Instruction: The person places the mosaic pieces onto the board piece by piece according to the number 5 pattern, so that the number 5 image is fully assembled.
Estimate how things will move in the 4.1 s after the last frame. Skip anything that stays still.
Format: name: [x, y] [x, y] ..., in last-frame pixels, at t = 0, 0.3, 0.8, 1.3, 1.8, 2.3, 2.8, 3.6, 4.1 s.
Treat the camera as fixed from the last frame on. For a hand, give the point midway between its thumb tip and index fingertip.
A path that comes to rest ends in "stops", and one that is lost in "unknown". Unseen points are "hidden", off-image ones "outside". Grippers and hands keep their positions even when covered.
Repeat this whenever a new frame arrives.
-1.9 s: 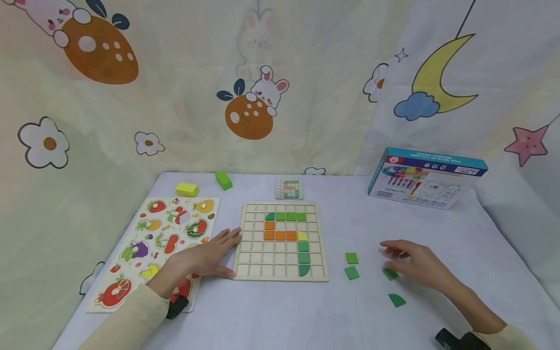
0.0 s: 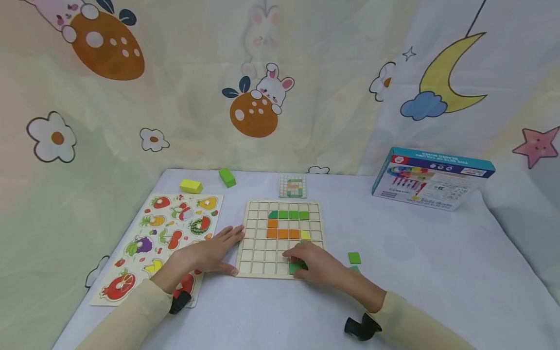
green square mosaic tile: [355, 270] [355, 271] [354, 272] [327, 264] [281, 267] stops
green quarter-circle mosaic tile: [400, 301] [400, 301] [400, 301] [400, 301] [400, 301] [400, 301] [399, 300] [399, 299] [325, 265]
right hand: [290, 268] [299, 261] [349, 272] [321, 266] [272, 270] [277, 269] [313, 256] [391, 299] [321, 267]

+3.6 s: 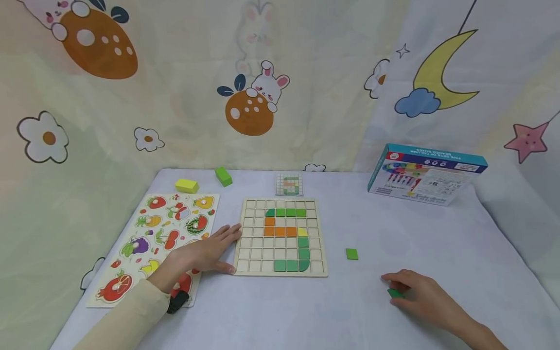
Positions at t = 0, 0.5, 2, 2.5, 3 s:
green quarter-circle mosaic tile: [396, 294] [322, 261] [268, 260] [269, 264] [268, 265]
right hand: [387, 294] [318, 264] [261, 262] [264, 263] [344, 249]

